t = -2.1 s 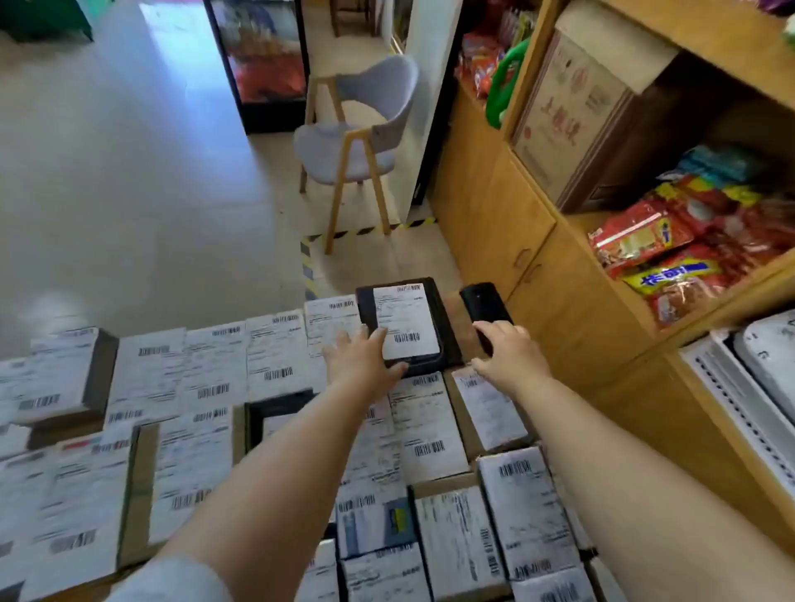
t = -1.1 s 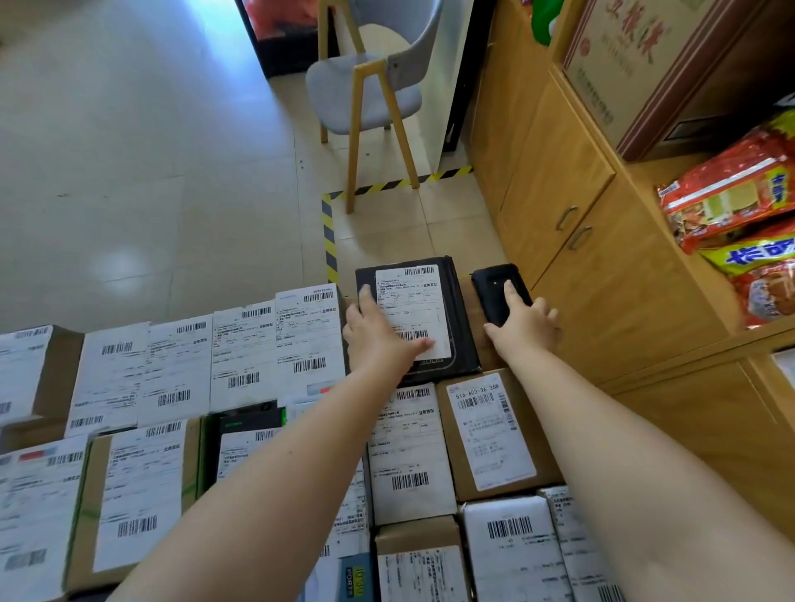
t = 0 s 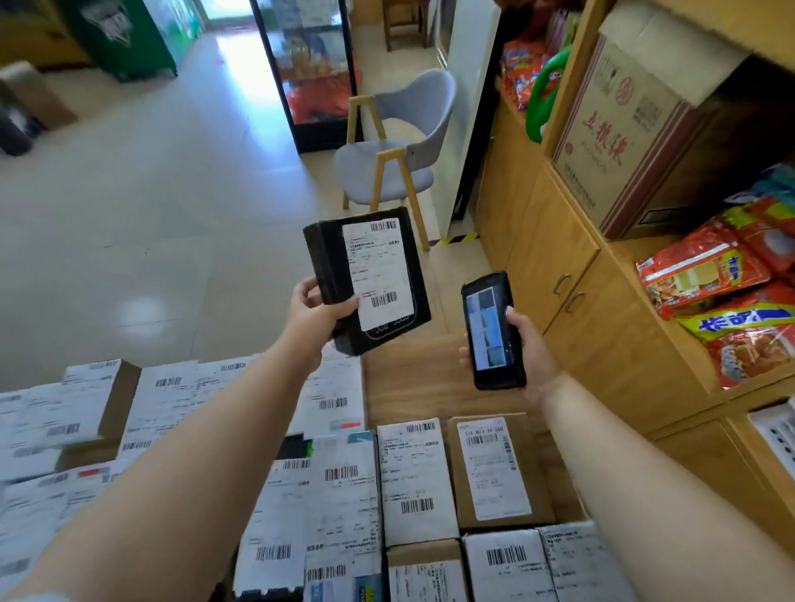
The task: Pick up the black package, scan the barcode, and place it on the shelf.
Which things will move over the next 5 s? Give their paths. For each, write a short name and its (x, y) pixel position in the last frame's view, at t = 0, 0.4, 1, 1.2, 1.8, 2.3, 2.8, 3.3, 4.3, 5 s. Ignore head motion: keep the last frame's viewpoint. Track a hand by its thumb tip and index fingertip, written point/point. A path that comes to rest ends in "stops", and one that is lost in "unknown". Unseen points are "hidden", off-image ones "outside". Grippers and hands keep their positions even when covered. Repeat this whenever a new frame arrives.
black box with shipping label: (370, 281) (231, 273) outside outside outside outside hidden hidden hidden hidden
black handheld barcode scanner: (492, 330) (361, 309) (111, 418) (46, 430) outside outside hidden hidden hidden hidden
left hand: (357, 306)/(330, 283) (221, 311)/(173, 274) outside outside outside unknown
right hand: (501, 312)/(474, 328) (357, 324)/(361, 287) (95, 450)/(108, 383) (24, 466)/(45, 388) outside outside unknown

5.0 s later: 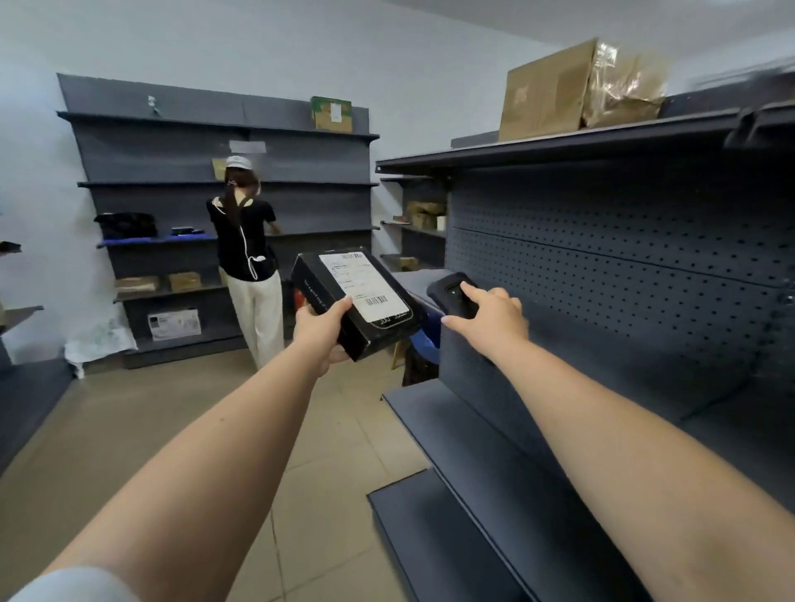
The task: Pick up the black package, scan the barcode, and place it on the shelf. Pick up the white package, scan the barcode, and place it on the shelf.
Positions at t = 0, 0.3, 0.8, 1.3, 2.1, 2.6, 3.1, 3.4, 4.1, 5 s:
black box with shipping label: (360, 299) (383, 285) (418, 267) (434, 268) (420, 259) (425, 263) hidden hidden hidden hidden
black handheld barcode scanner: (453, 295) (446, 270) (451, 251) (458, 256) (454, 258) (498, 282) outside hidden hidden hidden
left hand: (352, 299)/(333, 305) (364, 278)/(362, 287) (400, 253)/(398, 262) (424, 251)/(425, 258) (424, 267)/(439, 259) (480, 299)/(503, 284) (765, 545)/outside unknown
right hand: (445, 315)/(465, 281) (434, 282)/(455, 261) (437, 257)/(460, 246) (446, 261)/(470, 252) (444, 264)/(465, 252) (483, 291)/(513, 276) (761, 563)/outside unknown

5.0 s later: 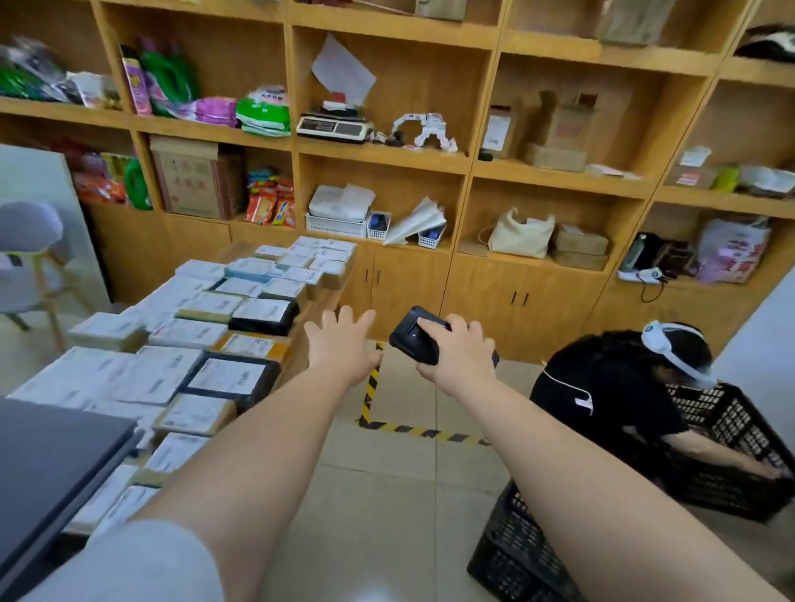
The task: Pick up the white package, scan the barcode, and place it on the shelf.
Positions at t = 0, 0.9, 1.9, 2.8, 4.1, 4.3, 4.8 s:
black handheld barcode scanner: (420, 335) (279, 233) (218, 251) (193, 218) (232, 291) (302, 358) outside
thick white box with red mark: (201, 269) (201, 269) (201, 269) (146, 226) (235, 359) (340, 446) outside
left hand: (382, 346)/(371, 305) (255, 254)/(234, 243) (230, 262)/(192, 270) (171, 224)/(145, 221) (250, 338)/(262, 360) (347, 417)/(358, 448) outside
right hand: (417, 361)/(422, 318) (282, 241)/(276, 225) (226, 254)/(214, 249) (201, 220)/(184, 214) (251, 291)/(214, 293) (317, 353)/(284, 363) outside

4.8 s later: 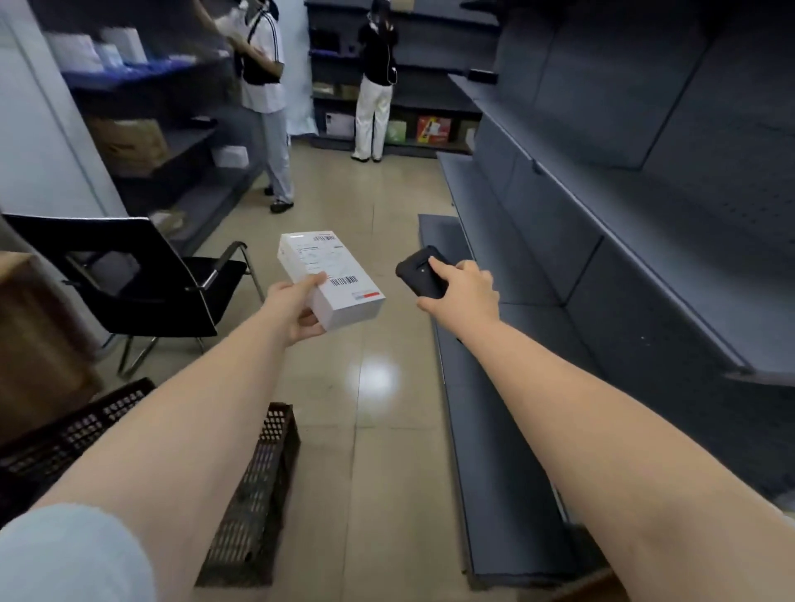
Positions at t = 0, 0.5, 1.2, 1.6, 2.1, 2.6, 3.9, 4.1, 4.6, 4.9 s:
black handheld barcode scanner: (424, 272) (423, 121) (413, 62) (434, 55) (456, 51) (490, 54) (486, 65) (484, 64) (458, 59) (428, 77)
thick white box with red mark: (332, 278) (372, 129) (391, 70) (416, 67) (437, 63) (478, 74) (476, 69) (477, 68) hidden hidden
left hand: (328, 277)/(311, 283) (371, 121)/(359, 131) (387, 63)/(382, 70) (413, 60)/(409, 67) (432, 56)/(430, 61) (474, 65)/(473, 73) (471, 78)/(481, 75) (474, 69)/(485, 65) (460, 75)/(473, 65) (434, 95)/(447, 84)
right hand: (420, 297)/(430, 257) (419, 135)/(429, 112) (409, 71)/(418, 56) (429, 61)/(438, 49) (450, 57)/(461, 48) (484, 59)/(496, 50) (480, 70)/(490, 63) (479, 69)/(489, 61) (455, 64)/(462, 53) (426, 83)/(429, 72)

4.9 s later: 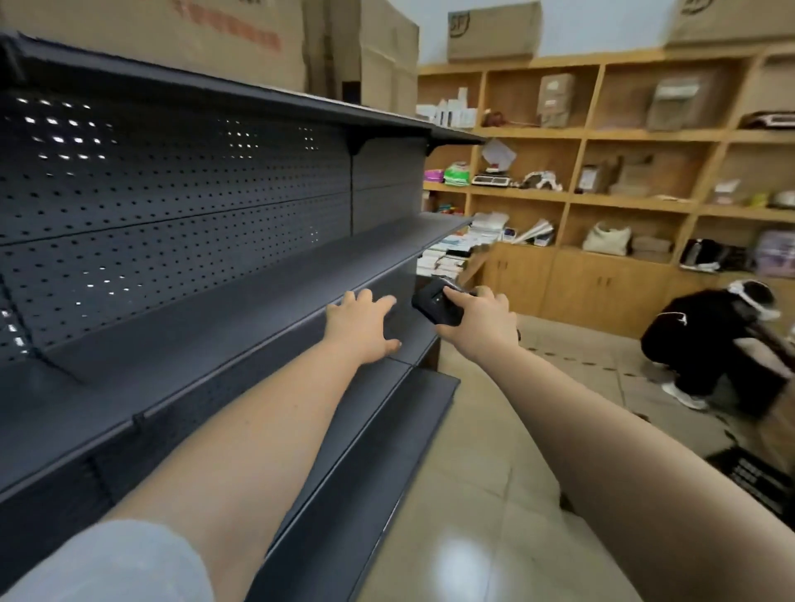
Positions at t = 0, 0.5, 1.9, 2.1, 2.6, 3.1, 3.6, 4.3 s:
black handheld barcode scanner: (439, 302) (520, 309) (518, 241) (508, 234) (467, 228) (444, 228) (430, 234) (431, 234)
left hand: (402, 342)/(393, 298) (495, 329)/(487, 310) (509, 247)/(505, 240) (499, 240)/(492, 233) (458, 236)/(448, 233) (444, 232)/(435, 232) (431, 241)/(424, 241) (426, 239)/(420, 239)
right hand: (432, 321)/(446, 284) (515, 320)/(523, 304) (517, 246)/(518, 239) (508, 238)/(507, 230) (469, 231)/(465, 225) (448, 230)/(441, 225) (434, 235)/(428, 233) (434, 236)/(429, 233)

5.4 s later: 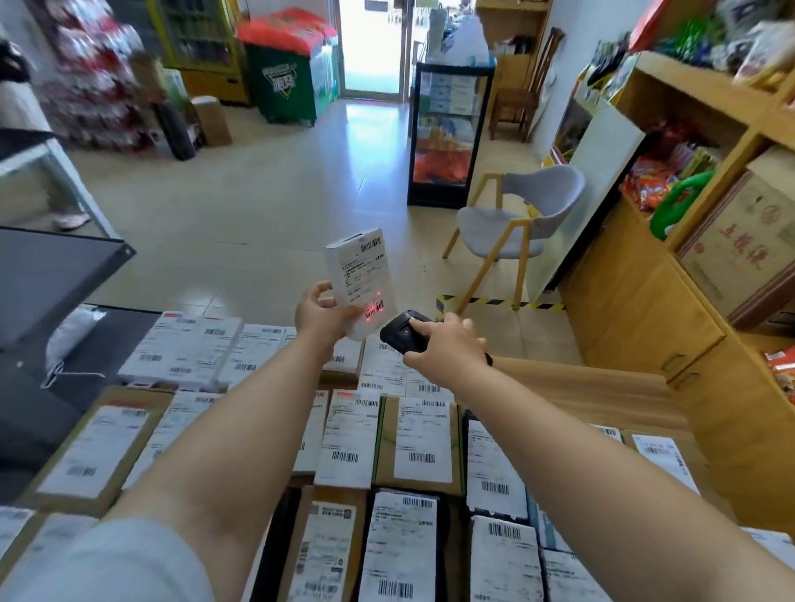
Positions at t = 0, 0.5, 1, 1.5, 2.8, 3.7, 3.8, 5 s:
black handheld barcode scanner: (406, 333) (254, 462) outside hidden hidden hidden outside outside
slim white box with shipping label: (361, 283) (121, 449) hidden hidden hidden hidden outside outside
left hand: (363, 308)/(339, 288) (134, 484)/(76, 487) unknown
right hand: (406, 350)/(409, 319) (262, 490)/(249, 434) outside unknown

